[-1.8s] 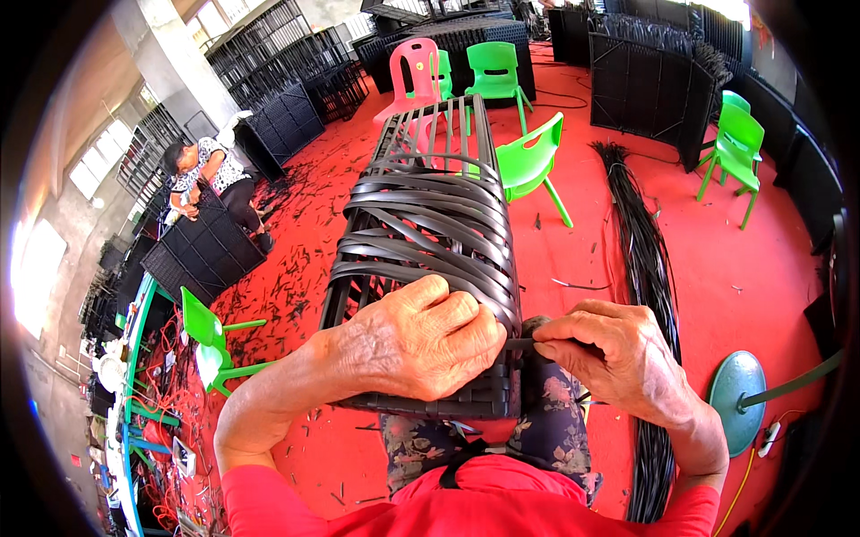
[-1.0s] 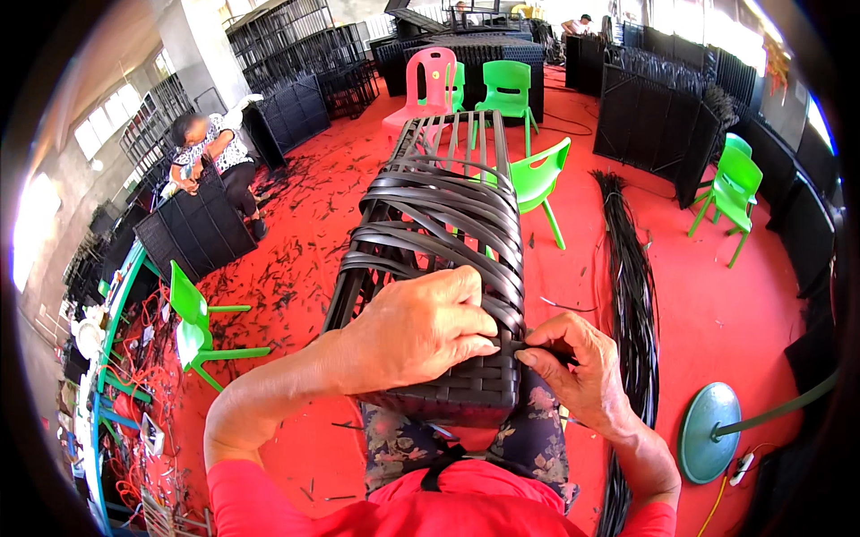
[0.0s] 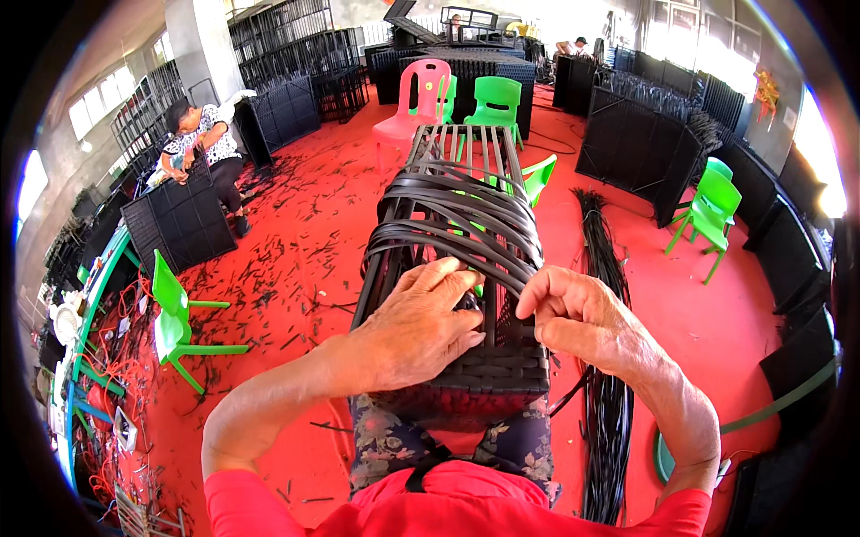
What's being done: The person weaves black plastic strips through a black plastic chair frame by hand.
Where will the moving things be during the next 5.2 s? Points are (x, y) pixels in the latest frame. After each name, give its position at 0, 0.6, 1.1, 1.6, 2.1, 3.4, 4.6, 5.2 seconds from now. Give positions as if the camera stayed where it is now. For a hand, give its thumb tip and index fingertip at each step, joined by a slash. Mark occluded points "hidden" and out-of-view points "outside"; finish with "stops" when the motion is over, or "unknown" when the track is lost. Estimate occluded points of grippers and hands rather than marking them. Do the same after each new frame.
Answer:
black woven chair frame: (457, 262) (454, 266) (447, 267) (443, 266) (435, 278) (461, 265) (476, 270) (521, 274)
black plastic weaving strip: (504, 322) (500, 327) (434, 322) (468, 323) (478, 316) (452, 319) (474, 342) (540, 344)
left hand: (470, 334)/(474, 319) (479, 319)/(472, 315) (417, 318)/(415, 313) (437, 322)/(439, 310) (449, 325)/(448, 318) (402, 327)/(413, 305) (427, 333)/(440, 347) (494, 335)/(496, 351)
right hand: (540, 323)/(527, 311) (527, 331)/(527, 317) (461, 323)/(458, 316) (496, 306)/(502, 295) (486, 305)/(492, 298) (469, 311)/(490, 327) (529, 323)/(534, 319) (591, 320)/(597, 320)

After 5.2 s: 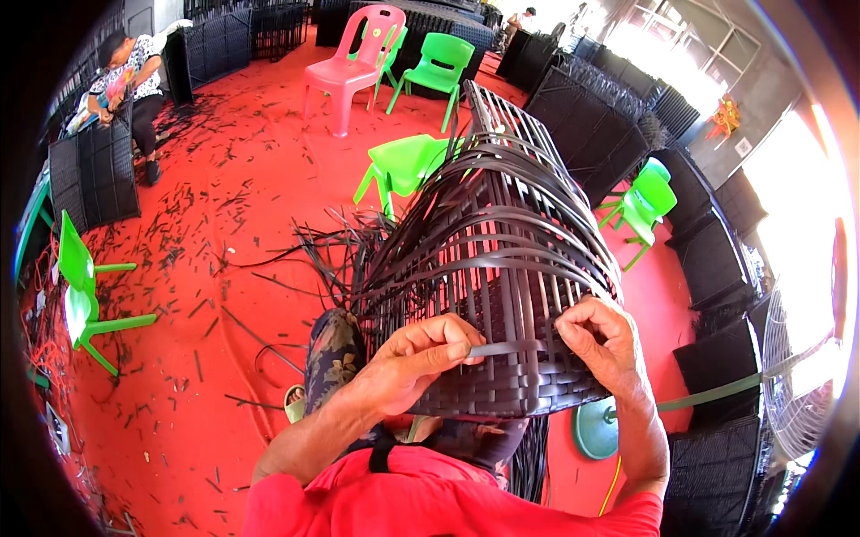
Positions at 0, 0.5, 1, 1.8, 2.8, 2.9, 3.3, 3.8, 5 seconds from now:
black woven chair frame: (490, 268) (524, 272) (547, 275) (550, 276) (554, 274) (552, 274) (549, 274) (543, 282) (510, 290)
black plastic weaving strip: (508, 348) (544, 351) (561, 360) (578, 352) (577, 328) (576, 331) (597, 337) (595, 337) (531, 348)
left hand: (462, 341)/(462, 356) (510, 346)/(507, 359) (536, 356)/(533, 364) (547, 347)/(541, 357) (579, 305)/(559, 324) (581, 307)/(558, 325) (584, 305)/(565, 322) (583, 305)/(567, 317) (519, 339)/(515, 353)
right hand: (560, 324)/(562, 323) (589, 328)/(589, 326) (601, 336)/(601, 335) (611, 331)/(606, 324) (600, 328)/(603, 343) (598, 329)/(604, 345) (611, 335)/(616, 347) (610, 337)/(618, 340) (556, 355)/(547, 339)

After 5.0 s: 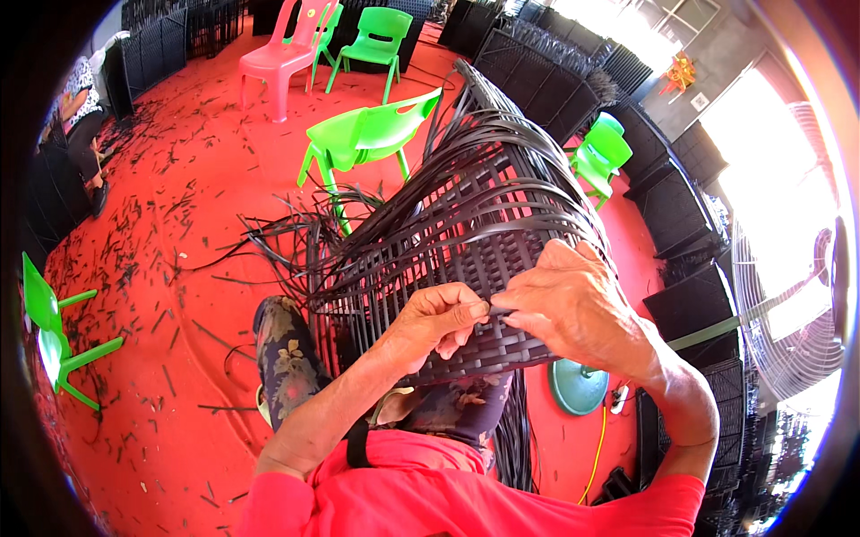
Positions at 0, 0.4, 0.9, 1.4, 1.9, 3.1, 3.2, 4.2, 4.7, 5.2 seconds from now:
black woven chair frame: (464, 248) (456, 245) (456, 246) (451, 254) (453, 260) (460, 251) (462, 251) (463, 263) (443, 270) (436, 271)
black plastic weaving strip: (496, 310) (511, 304) (509, 308) (474, 329) (485, 327) (453, 333) (456, 336) (460, 320) (446, 333) (427, 341)
left hand: (481, 302)/(479, 318) (490, 301)/(509, 288) (498, 306)/(499, 314) (461, 323)/(465, 337) (475, 322)/(486, 320) (433, 332)/(433, 339) (436, 335)/(435, 341) (445, 315)/(461, 305) (432, 332)/(432, 342) (417, 333)/(420, 344)
right hand: (524, 315)/(512, 298) (534, 299)/(537, 298) (527, 315)/(517, 291) (499, 321)/(503, 309) (502, 315)/(514, 311) (482, 302)/(477, 291) (478, 303)/(475, 293) (473, 308)/(469, 291) (458, 303)/(451, 296) (436, 332)/(439, 338)

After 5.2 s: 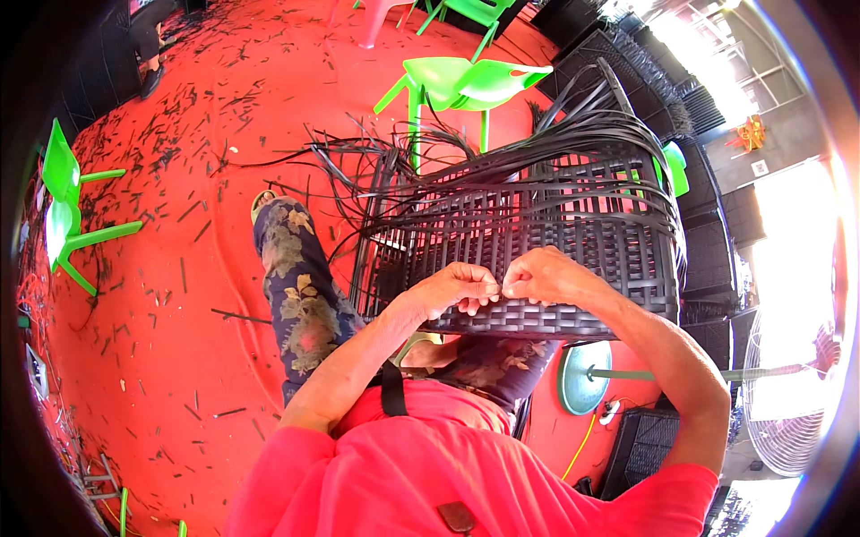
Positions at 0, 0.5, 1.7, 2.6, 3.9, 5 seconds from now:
black woven chair frame: (531, 228) (526, 228) (529, 227) (527, 228) (520, 244) (522, 242)
black plastic weaving strip: (501, 291) (509, 281) (503, 285) (488, 279) (458, 271) (460, 280)
left hand: (493, 282)/(492, 293) (502, 282)/(514, 276) (498, 283)/(493, 288) (473, 274)/(484, 276) (441, 273)/(450, 301) (453, 280)/(450, 281)
right hand: (515, 285)/(516, 292) (521, 283)/(514, 264) (511, 274)/(513, 275) (500, 272)/(506, 281) (454, 269)/(462, 271) (472, 267)/(477, 277)

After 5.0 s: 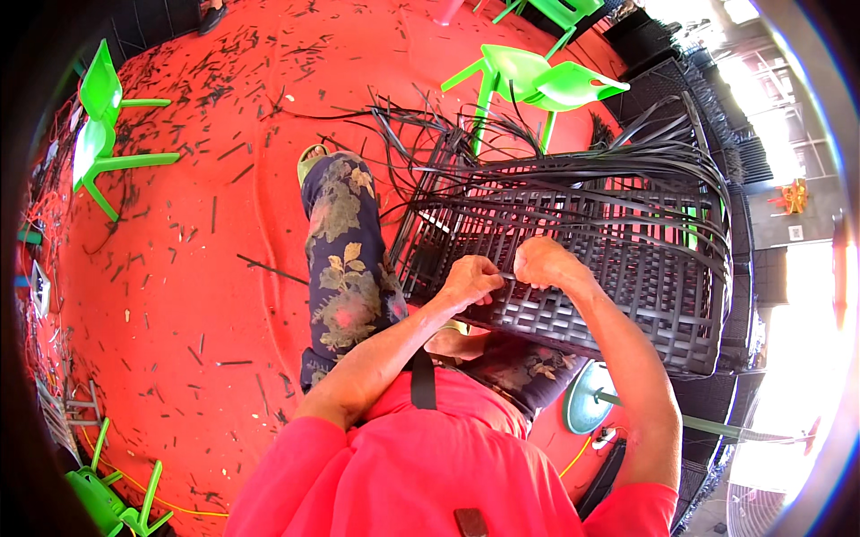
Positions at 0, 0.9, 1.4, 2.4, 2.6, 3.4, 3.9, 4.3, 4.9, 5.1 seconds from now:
black woven chair frame: (578, 252) (575, 250) (577, 248) (574, 239) (584, 247) (614, 252) (608, 254) (609, 246) (611, 248) (618, 243)
black plastic weaving strip: (508, 277) (500, 278) (474, 271) (469, 272) (481, 275) (461, 270) (266, 296) (420, 286) (374, 275) (362, 272)
left hand: (501, 275)/(496, 276) (488, 275)/(483, 278) (469, 263)/(465, 267) (465, 278)/(476, 270) (472, 277)/(476, 275) (452, 277)/(451, 275) (131, 263)/(126, 270) (408, 276)/(410, 260) (339, 262)/(322, 259) (315, 256)/(299, 256)
right hand: (525, 266)/(527, 278) (517, 272)/(517, 275) (479, 267)/(486, 264) (474, 267)/(481, 258) (476, 274)/(487, 266) (679, 357)/(710, 345) (695, 371)/(724, 360) (688, 361)/(715, 349) (681, 356)/(720, 338) (674, 381)/(717, 337)

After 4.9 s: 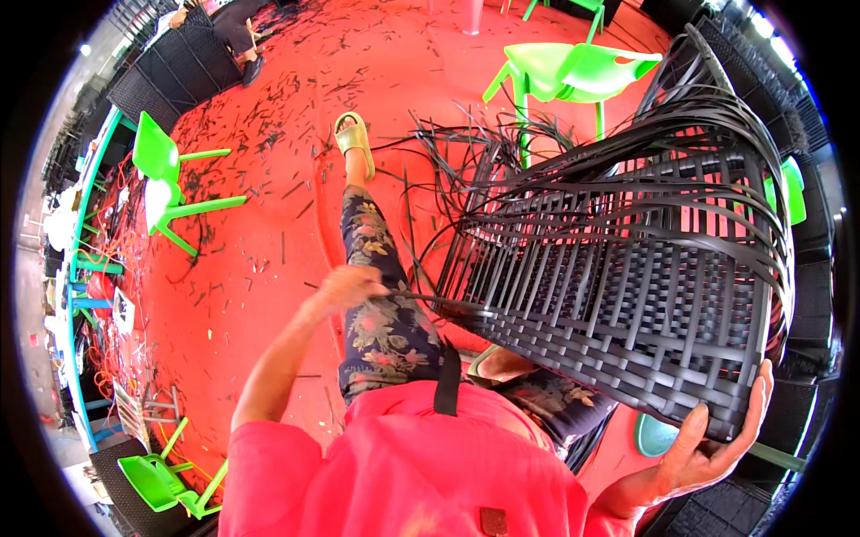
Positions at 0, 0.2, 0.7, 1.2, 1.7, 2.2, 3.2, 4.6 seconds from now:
black woven chair frame: (625, 262) (617, 258) (600, 247) (608, 238) (661, 238) (677, 239) (668, 196) (585, 156)
black plastic weaving strip: (419, 297) (409, 294) (364, 264) (442, 256) (455, 236) hidden hidden hidden
left hand: (384, 286)/(370, 284) (362, 281)/(349, 281) (430, 295)/(442, 280) (450, 213)/(445, 212) (470, 270)/(474, 256) (602, 430)/(653, 315) (539, 404)/(483, 259) (477, 371)/(451, 240)
right hand: (708, 404)/(766, 379) (674, 444)/(756, 382) (664, 428)/(761, 345) (644, 430)/(744, 367) (629, 421)/(732, 365) (636, 421)/(740, 351) (629, 427)/(718, 367) (557, 423)/(648, 379)

